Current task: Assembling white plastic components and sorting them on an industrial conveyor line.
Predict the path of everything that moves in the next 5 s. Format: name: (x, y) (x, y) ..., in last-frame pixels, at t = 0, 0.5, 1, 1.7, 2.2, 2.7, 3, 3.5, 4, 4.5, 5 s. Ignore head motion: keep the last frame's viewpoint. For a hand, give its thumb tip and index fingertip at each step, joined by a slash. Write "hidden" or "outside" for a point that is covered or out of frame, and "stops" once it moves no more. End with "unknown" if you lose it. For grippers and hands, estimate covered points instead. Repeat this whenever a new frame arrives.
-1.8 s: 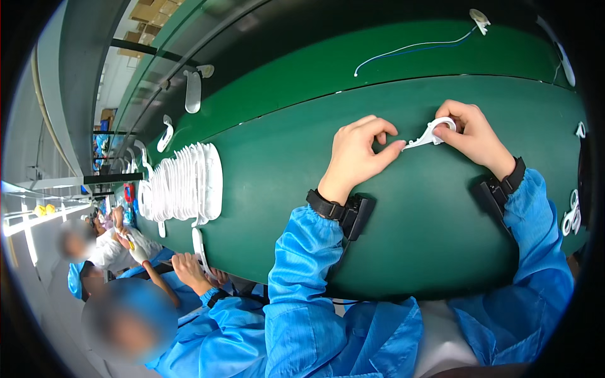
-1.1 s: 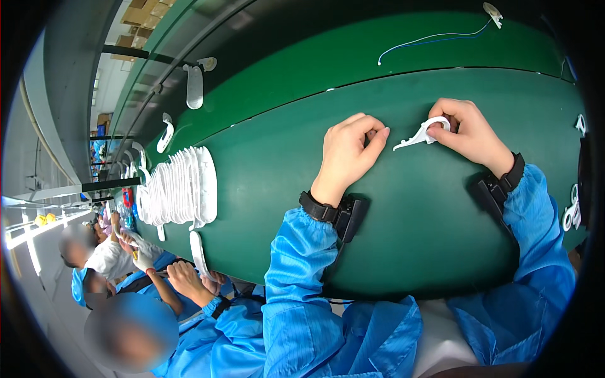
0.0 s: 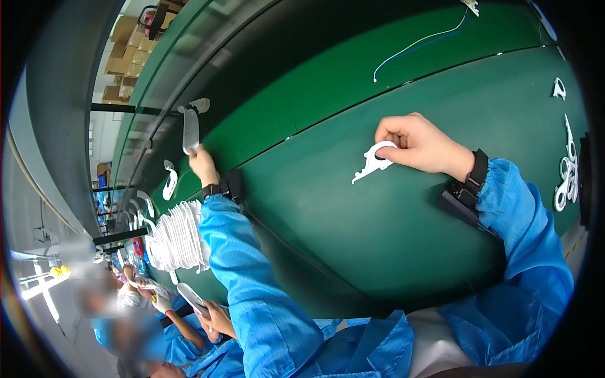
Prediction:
white plastic ring insert with pointed tail: (374, 160) (372, 144) (370, 134) (349, 180) (348, 185) (335, 190) (342, 185) (370, 61) hidden hidden hidden
curved white shell with speaker grille: (190, 130) (269, 178) (311, 223) (348, 225) (340, 215) (341, 225) (348, 223) (365, 69) (476, 59) stops
curved white shell with speaker grille: hidden hidden hidden (268, 223) (268, 223) (268, 223) (268, 223) (268, 223) (276, 202) (296, 191) (324, 210)
left hand: (198, 143)/(191, 147) (245, 147)/(245, 116) (284, 178)/(293, 165) (337, 196)/(329, 196) (340, 201)/(331, 199) (331, 201)/(314, 189) (341, 194)/(328, 180) (271, 206)/(239, 206) (251, 205)/(246, 181) (269, 171)/(264, 166) (294, 175)/(288, 174)
right hand: (380, 155)/(382, 149) (378, 138)/(380, 133) (378, 124)/(383, 130) (353, 186)/(357, 175) (358, 191)/(353, 176) (352, 198)/(338, 175) (345, 179)/(347, 169) (380, 70)/(387, 47) (376, 111)/(370, 93) (563, 151)/(572, 142) (569, 182)/(573, 177)

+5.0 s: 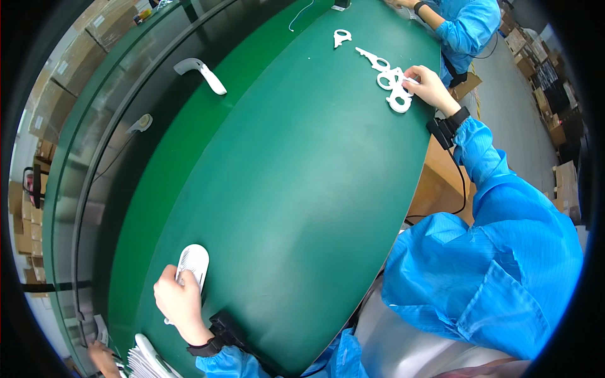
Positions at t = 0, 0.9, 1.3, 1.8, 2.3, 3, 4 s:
curved white shell with speaker grille: (190, 271) (181, 277) (170, 263) (172, 266) (174, 267) (175, 271) (176, 98)
white plastic ring insert with pointed tail: (408, 80) (197, 254) (191, 256) (193, 259) (195, 259) (196, 261) (164, 143)
left hand: (181, 273)/(178, 276) (183, 264)/(186, 262) (199, 269)/(192, 270) (204, 277)/(198, 282) (202, 265)/(188, 270) (198, 269)/(183, 263) (171, 281)/(166, 290)
right hand: (404, 84)/(406, 77) (211, 253)/(193, 253) (211, 254)/(186, 252) (209, 254)/(181, 258) (210, 258)/(182, 255) (195, 256)/(192, 250) (187, 177)/(188, 178)

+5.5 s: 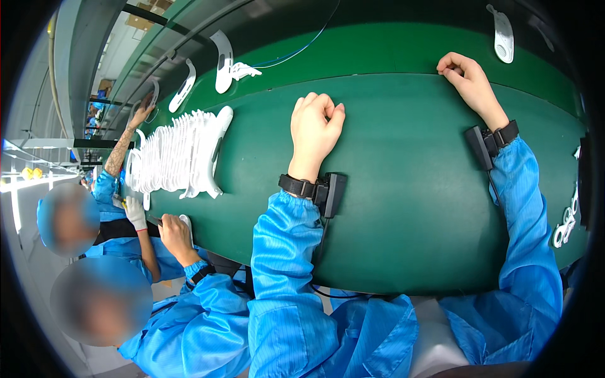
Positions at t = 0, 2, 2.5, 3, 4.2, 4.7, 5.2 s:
curved white shell with dark slot: (224, 62) (224, 62) (224, 62) (224, 62) (357, 28) (368, 83) (351, 97)
right hand: (445, 70)/(441, 70) (446, 70)/(442, 69) (447, 69)/(443, 69) (446, 71)/(441, 70) (437, 69)/(433, 68) (436, 68)/(429, 65) (441, 68)/(434, 67)

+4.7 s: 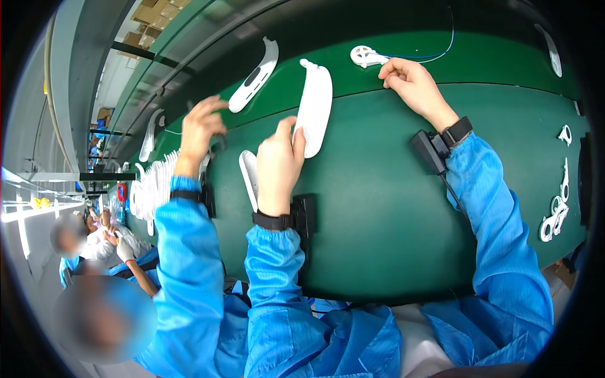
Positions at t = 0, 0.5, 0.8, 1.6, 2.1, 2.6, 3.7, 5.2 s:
curved white shell with dark slot: (315, 109) (293, 129) (277, 141) (213, 186) (235, 164) hidden hidden hidden
curved white shell with speaker grille: (250, 178) (250, 178) (250, 178) (250, 178) (349, 169) (408, 153) (396, 144) (403, 146)
white plastic ring insert with pointed tail: hidden hidden hidden hidden (567, 226) (561, 222) (391, 151) (400, 151)
left hand: (302, 127)/(295, 119) (269, 174)/(265, 162) (246, 189)/(244, 179) (218, 211)/(208, 210) (299, 177)/(299, 158) (356, 134)/(360, 111) (366, 165)/(359, 159) (374, 164)/(369, 151)
right hand: (389, 76)/(382, 75) (393, 76)/(387, 76) (394, 77)/(388, 76) (379, 87)/(372, 81) (477, 159)/(475, 146) (557, 217)/(563, 221) (391, 156)/(382, 149) (395, 164)/(384, 140)

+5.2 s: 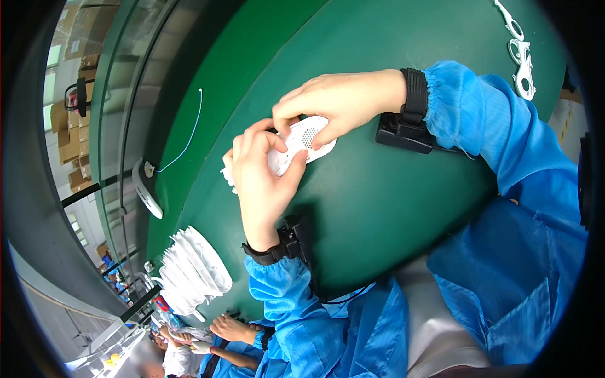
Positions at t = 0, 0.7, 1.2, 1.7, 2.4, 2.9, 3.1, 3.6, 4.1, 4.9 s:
curved white shell with speaker grille: (284, 151) (281, 153) (282, 153) (290, 146) outside outside outside outside outside outside
white plastic ring insert with pointed tail: (299, 144) (301, 148) (301, 146) (300, 139) (274, 11) hidden hidden hidden hidden hidden
curved white shell with speaker grille: (144, 191) (144, 191) (144, 191) (144, 191) (151, 148) (153, 151) (133, 228) (217, 218) (230, 200) (227, 205)
left hand: (300, 158)/(284, 154) (301, 162)/(290, 161) (300, 163)/(287, 164) (299, 151)/(285, 133) (176, 162)/(161, 170) (168, 163)/(155, 169) (123, 243)/(117, 230) (232, 169)/(228, 162) (240, 172)/(226, 177) (234, 173)/(224, 180)
right hand: (318, 144)/(289, 133) (321, 142)/(299, 133) (322, 147)/(290, 132) (312, 140)/(290, 125) (303, 6)/outside (312, 0)/(308, 3) (393, 27)/(385, 22) (504, 87)/(516, 68) (302, 12)/outside (437, 12)/outside

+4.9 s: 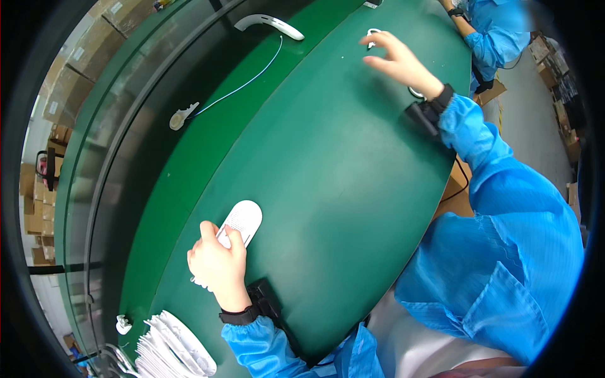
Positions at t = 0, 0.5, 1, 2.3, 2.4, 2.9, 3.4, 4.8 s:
curved white shell with speaker grille: (234, 231) (227, 238) (219, 250) (217, 237) (215, 237) (215, 237) (222, 233) (221, 231)
white plastic ring insert with pointed tail: (372, 38) (370, 39) (299, 59) (228, 227) (233, 228) stops
left hand: (225, 227)/(215, 236) (221, 225)/(212, 233) (193, 225)/(207, 230) (234, 247)/(224, 251) (235, 249)/(226, 252) (239, 241)/(230, 244) (243, 242)/(237, 244) (241, 250)/(231, 256)
right hand: (365, 60)/(359, 42) (376, 44)/(372, 37) (306, 49)/(314, 60) (242, 226)/(244, 223) (248, 225)/(245, 218) (258, 228)/(260, 213) (249, 222)/(244, 214) (249, 227)/(233, 215)

